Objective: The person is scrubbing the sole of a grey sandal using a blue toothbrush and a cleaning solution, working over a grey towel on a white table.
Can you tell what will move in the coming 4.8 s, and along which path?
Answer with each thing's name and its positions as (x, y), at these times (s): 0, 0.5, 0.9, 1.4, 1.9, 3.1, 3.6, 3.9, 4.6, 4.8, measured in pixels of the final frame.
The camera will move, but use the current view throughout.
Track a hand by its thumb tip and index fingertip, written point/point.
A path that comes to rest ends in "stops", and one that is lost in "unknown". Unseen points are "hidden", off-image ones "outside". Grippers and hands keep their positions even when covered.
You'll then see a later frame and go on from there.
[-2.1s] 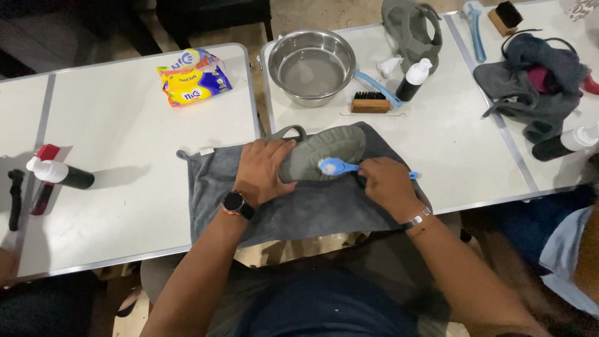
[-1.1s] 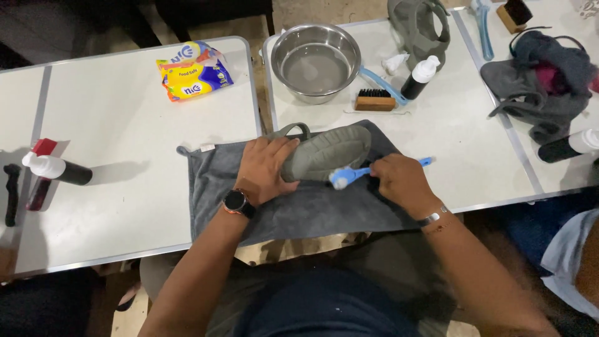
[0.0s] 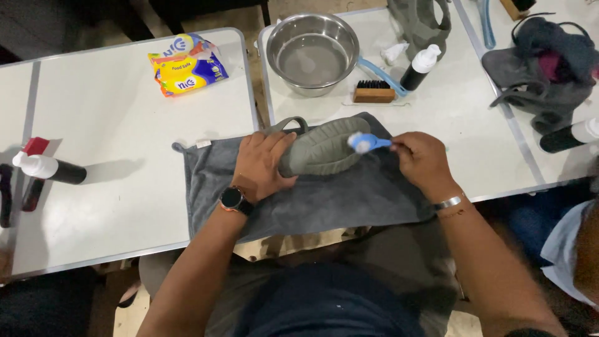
blue scrubbing brush: (384, 143) (389, 147) (368, 163) (336, 176) (394, 156) (333, 166) (347, 156) (359, 147) (357, 140) (378, 137)
right hand: (396, 144)/(391, 144) (399, 143)/(397, 148) (379, 158)/(375, 165) (347, 174)/(347, 181) (403, 154)/(405, 157) (343, 169)/(346, 172) (353, 160)/(359, 162) (365, 147)/(370, 149) (366, 141)/(370, 145) (387, 141)/(390, 144)

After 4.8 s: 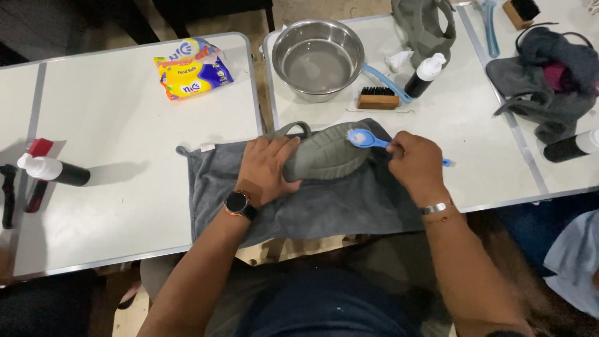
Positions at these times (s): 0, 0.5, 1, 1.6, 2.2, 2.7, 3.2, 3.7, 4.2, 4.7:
blue scrubbing brush: (382, 144) (369, 142) (335, 151) (320, 168) (329, 163) (359, 149) (366, 146) (355, 150) (326, 170) (339, 165)
right hand: (391, 148)/(394, 151) (377, 145)/(381, 150) (339, 158)/(348, 166) (324, 176)/(331, 183) (338, 178)/(331, 157) (363, 162)/(362, 144) (371, 156)/(369, 141) (360, 162)/(357, 146) (336, 186)/(329, 166) (346, 182)/(339, 160)

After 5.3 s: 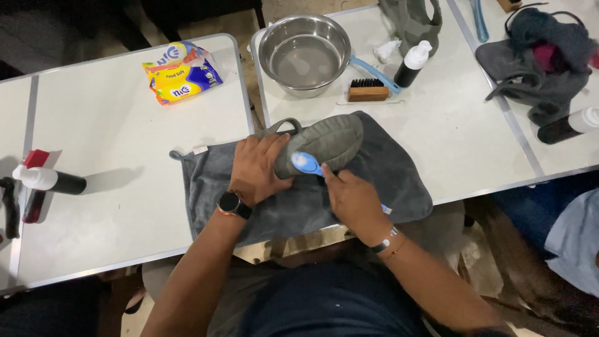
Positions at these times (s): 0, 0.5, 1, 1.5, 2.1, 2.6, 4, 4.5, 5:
blue scrubbing brush: (320, 172) (332, 175) (329, 176) (346, 166) (353, 173) (408, 172) (379, 102) (402, 81) (394, 118)
right hand: (330, 185)/(321, 169) (341, 185)/(335, 176) (343, 186)/(330, 175) (353, 179)/(345, 165) (358, 196)/(356, 171) (410, 182)/(413, 164) (376, 127)/(379, 123) (389, 111)/(406, 101) (399, 122)/(397, 116)

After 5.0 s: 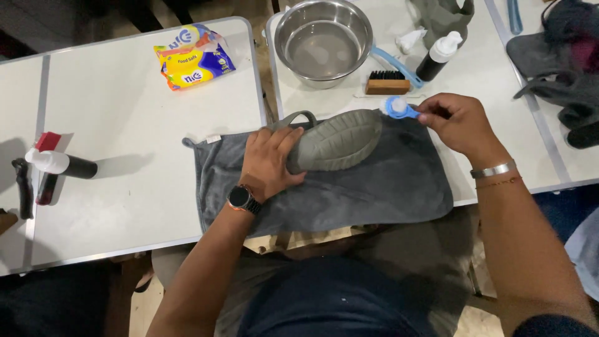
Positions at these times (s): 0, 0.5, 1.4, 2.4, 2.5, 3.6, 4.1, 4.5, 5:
blue scrubbing brush: (414, 114) (374, 149) (400, 119) (374, 126) (388, 121) (386, 122) (342, 149) (364, 139) (376, 135)
right hand: (420, 119)/(418, 112) (381, 138)/(382, 148) (406, 118)/(408, 121) (384, 123)/(382, 132) (392, 121)/(393, 128) (391, 122)/(392, 124) (350, 146)/(353, 153) (369, 142)/(373, 147) (381, 140)/(381, 141)

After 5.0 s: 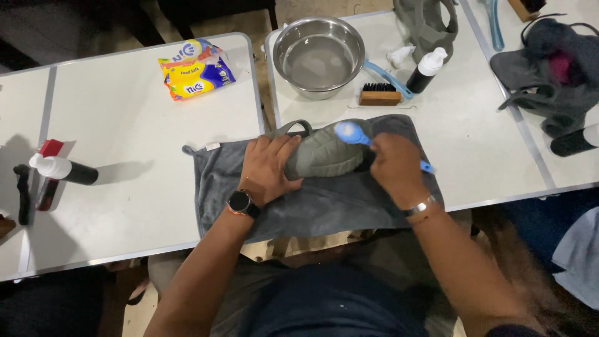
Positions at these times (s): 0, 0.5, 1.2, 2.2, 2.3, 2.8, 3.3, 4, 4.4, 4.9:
blue scrubbing brush: (370, 143) (377, 143) (356, 172) (368, 167) (398, 133) (399, 135) (390, 146) (384, 164) (386, 164) (366, 160)
right hand: (374, 148)/(374, 149) (379, 146)/(383, 149) (366, 171)/(363, 176) (375, 162)/(376, 166) (400, 137)/(402, 136) (400, 138)/(401, 136) (392, 145)/(394, 146) (387, 163)/(388, 163) (392, 160)/(391, 164) (377, 157)/(373, 163)

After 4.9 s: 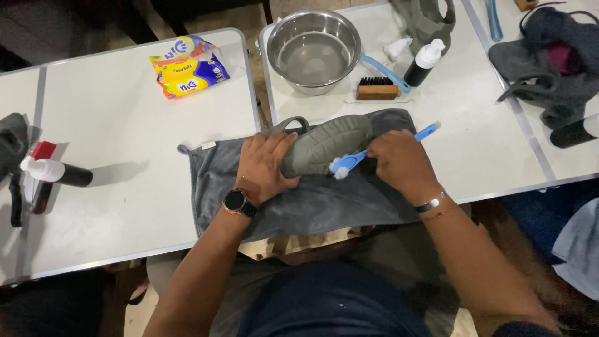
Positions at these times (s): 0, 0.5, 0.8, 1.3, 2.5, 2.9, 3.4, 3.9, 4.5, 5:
blue scrubbing brush: (364, 154) (359, 161) (361, 157) (348, 159) (354, 158) (364, 149) (398, 127) (345, 140) (320, 164) (341, 147)
right hand: (376, 151)/(372, 158) (368, 158)/(368, 165) (373, 157)/(367, 160) (355, 161)/(356, 165) (360, 156)/(363, 161) (367, 150)/(372, 154) (405, 127)/(405, 134) (348, 139)/(354, 146) (328, 164)/(326, 167) (346, 154)/(350, 160)

